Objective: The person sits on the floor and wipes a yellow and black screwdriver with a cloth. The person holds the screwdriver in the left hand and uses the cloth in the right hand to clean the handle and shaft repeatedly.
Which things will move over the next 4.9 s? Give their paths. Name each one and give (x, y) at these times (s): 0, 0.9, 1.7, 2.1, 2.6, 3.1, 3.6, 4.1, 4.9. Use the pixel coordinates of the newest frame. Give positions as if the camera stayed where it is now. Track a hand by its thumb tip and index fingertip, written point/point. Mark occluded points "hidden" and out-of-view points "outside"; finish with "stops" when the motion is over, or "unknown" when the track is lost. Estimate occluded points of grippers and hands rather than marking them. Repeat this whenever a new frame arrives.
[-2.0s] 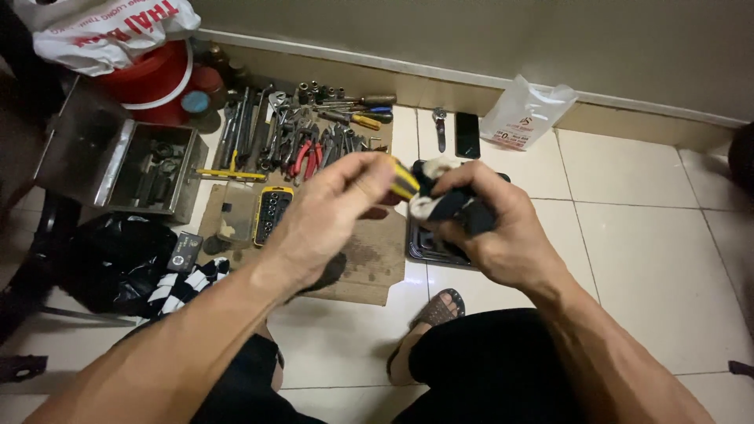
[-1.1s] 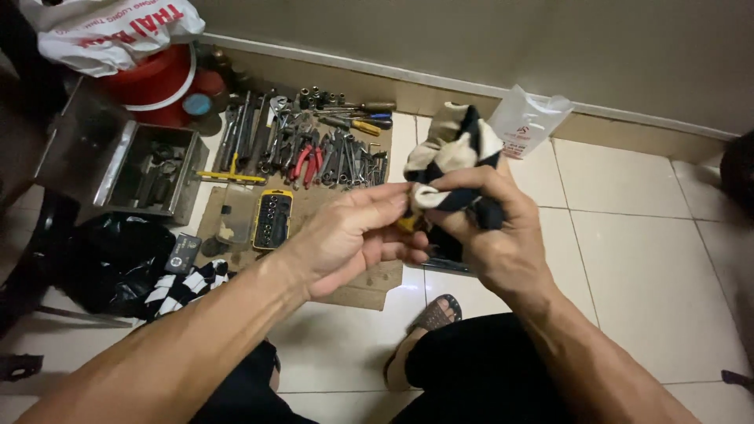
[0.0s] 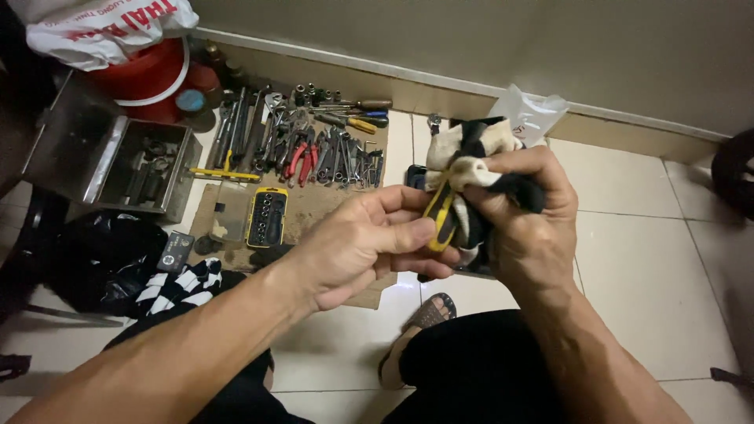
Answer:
yellow and black screwdriver: (449, 196) (455, 187) (450, 192) (448, 175) (440, 196) (447, 180) (441, 189) (444, 196) (423, 200)
black and cream striped cloth: (475, 177) (487, 182) (481, 178) (485, 176) (472, 177) (486, 179) (462, 174) (472, 178) (455, 170)
left hand: (433, 230)/(441, 214) (425, 227)/(452, 219) (435, 230)/(443, 216) (441, 227)/(425, 191) (438, 235)/(430, 214) (442, 234)/(424, 197) (434, 216)/(452, 231) (429, 223)/(447, 239) (450, 245)/(424, 215)
right hand: (466, 186)/(494, 176) (486, 183)/(510, 170) (470, 184)/(493, 172) (501, 187)/(509, 175) (457, 185)/(479, 174) (504, 174)/(512, 159) (469, 186)/(493, 167) (466, 187)/(493, 174) (437, 191)/(470, 179)

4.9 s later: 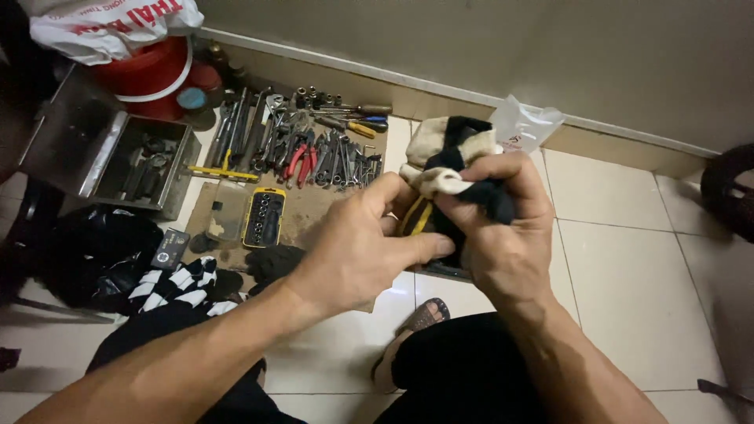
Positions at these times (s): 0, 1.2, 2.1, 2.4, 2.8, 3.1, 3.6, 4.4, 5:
yellow and black screwdriver: (424, 203) (441, 190) (442, 191) (433, 181) (432, 200) (444, 188) (419, 195) (440, 178) (445, 177)
black and cream striped cloth: (457, 174) (471, 191) (474, 195) (474, 185) (459, 183) (482, 196) (451, 179) (467, 179) (471, 193)
left hand: (450, 247)/(425, 218) (434, 229)/(444, 249) (437, 234)/(446, 240) (430, 230)/(442, 224) (441, 240)/(448, 233) (432, 224)/(438, 245) (436, 225)/(417, 207) (438, 216)/(445, 196) (429, 211)/(437, 233)
right hand: (439, 194)/(472, 183) (470, 190)/(498, 178) (471, 182)/(499, 171) (491, 184)/(504, 173) (453, 191)/(491, 185) (485, 174)/(493, 166) (441, 189)/(473, 181) (474, 185)/(494, 171) (469, 189)/(509, 178)

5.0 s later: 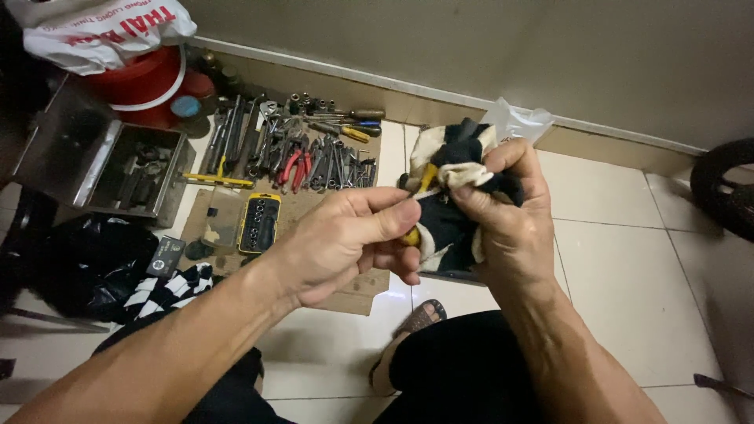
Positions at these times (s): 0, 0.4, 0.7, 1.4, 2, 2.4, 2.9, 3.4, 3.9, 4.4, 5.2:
yellow and black screwdriver: (431, 178) (433, 173) (423, 190) (427, 166) (427, 181) (421, 183) (434, 182) (413, 191) (414, 155) (411, 169) (423, 153)
black and cream striped cloth: (456, 192) (466, 202) (453, 177) (462, 200) (453, 183) (446, 175) (462, 196) (439, 185) (474, 183) (448, 162) (427, 182)
left hand: (417, 211)/(425, 232) (412, 220)/(422, 207) (430, 229)/(431, 204) (401, 200)/(416, 176) (413, 193)/(423, 223) (421, 214)/(416, 198) (415, 211)/(422, 221) (424, 220)/(396, 198) (397, 190)/(414, 190) (419, 223)/(404, 200) (406, 209)/(407, 181)
right hand: (454, 189)/(492, 177) (479, 195)/(493, 181) (442, 196)/(480, 188) (484, 160)/(476, 141) (455, 176)/(476, 175) (449, 177)/(475, 181) (459, 188)/(495, 185) (421, 188)/(460, 192) (473, 164)/(500, 166) (474, 179)/(448, 193) (415, 200)/(453, 151)

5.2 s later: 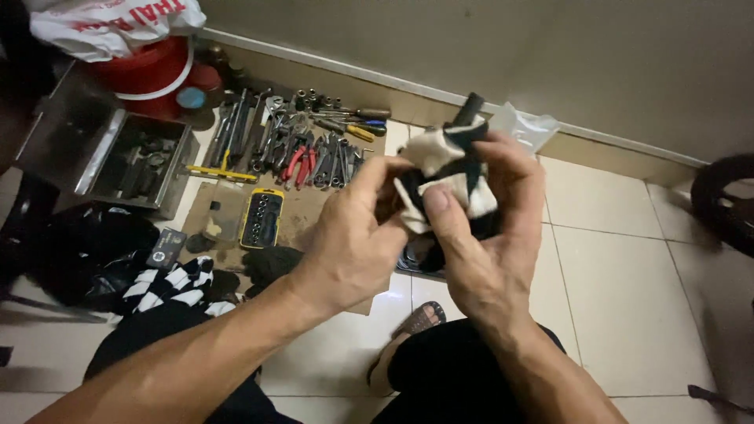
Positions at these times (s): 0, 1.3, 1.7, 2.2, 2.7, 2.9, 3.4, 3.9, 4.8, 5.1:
yellow and black screwdriver: (442, 151) (455, 199) (442, 230) (422, 193) (412, 232) (420, 213) (385, 227) (393, 222) (407, 213) (389, 205)
black and cream striped cloth: (448, 180) (508, 187) (494, 183) (516, 184) (449, 211) (455, 221) (425, 228) (439, 237) (440, 245) (473, 222)
left hand: (422, 207)/(424, 179) (428, 216)/(455, 209) (435, 223)/(449, 223) (395, 192)/(422, 208) (415, 196)/(423, 234) (418, 192)/(406, 241) (393, 187)/(393, 232) (419, 202)/(393, 234) (422, 217)/(393, 228) (386, 176)/(384, 217)
right hand: (436, 197)/(476, 149) (545, 149)/(449, 141) (489, 162)/(485, 141) (554, 143)/(498, 163) (436, 170)/(438, 185) (457, 155)/(444, 175) (396, 219)/(409, 204) (433, 172)/(418, 204) (421, 164)/(411, 198) (487, 158)/(466, 167)

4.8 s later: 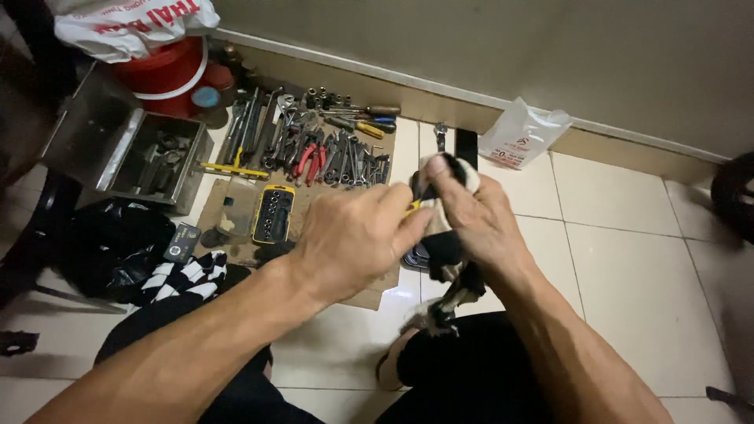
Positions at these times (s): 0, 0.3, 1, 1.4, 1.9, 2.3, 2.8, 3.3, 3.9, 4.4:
yellow and black screwdriver: (415, 206) (398, 198) (394, 205) (404, 209) (406, 226) (393, 247) (400, 218) (388, 205) (383, 223) (392, 215)
black and cream striped cloth: (448, 238) (481, 216) (434, 244) (438, 250) (448, 288) (440, 285) (450, 280) (434, 247) (426, 252) (432, 282)
left hand: (430, 209)/(401, 221) (394, 170)/(393, 211) (392, 175)/(394, 219) (404, 193)/(395, 228) (419, 240)/(393, 220) (401, 228)/(386, 254) (400, 231)/(396, 207) (385, 214)/(383, 197) (390, 236)/(382, 204) (387, 230)/(395, 205)
right hand: (429, 158)/(420, 192) (494, 152)/(474, 162) (435, 217)/(433, 174) (447, 227)/(447, 193) (446, 246)/(451, 222) (431, 263)/(440, 247) (445, 225)/(455, 216) (426, 227)/(429, 211) (424, 251)/(431, 231) (435, 228)/(443, 214)

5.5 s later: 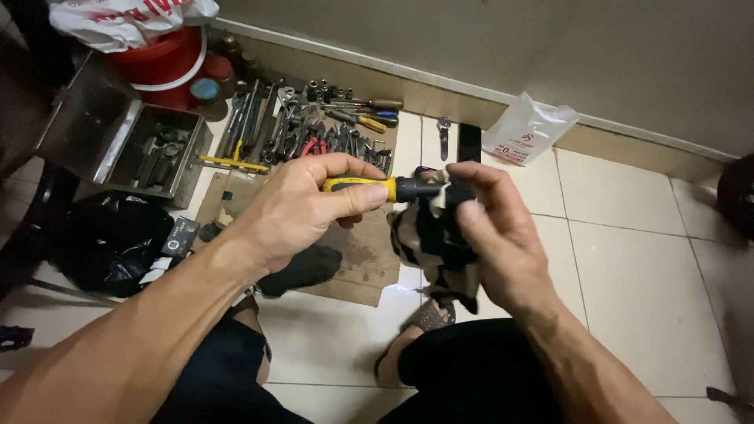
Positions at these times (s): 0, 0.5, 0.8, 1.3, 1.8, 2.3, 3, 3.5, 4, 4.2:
yellow and black screwdriver: (383, 188) (396, 215) (400, 215) (407, 205) (422, 200) (376, 156) (400, 205) (401, 212) (355, 184) (365, 187)
black and cream striped cloth: (439, 236) (436, 262) (439, 270) (443, 257) (474, 213) (457, 186) (439, 243) (447, 247) (424, 240) (410, 244)
left hand: (386, 194)/(387, 189) (396, 192)/(393, 243) (406, 230)/(400, 216) (405, 219)/(427, 209) (432, 222)/(426, 206) (399, 182)/(391, 150) (410, 234)/(411, 210) (426, 243)/(410, 219) (383, 217)/(373, 208) (389, 224)/(393, 204)
right hand: (463, 209)/(453, 173) (447, 208)/(444, 203) (447, 201)/(452, 207) (480, 189)/(465, 183) (513, 165)/(505, 149) (539, 175)/(535, 157) (468, 188)/(458, 184) (461, 200)/(452, 198) (456, 249)/(462, 259) (445, 274)/(420, 241)

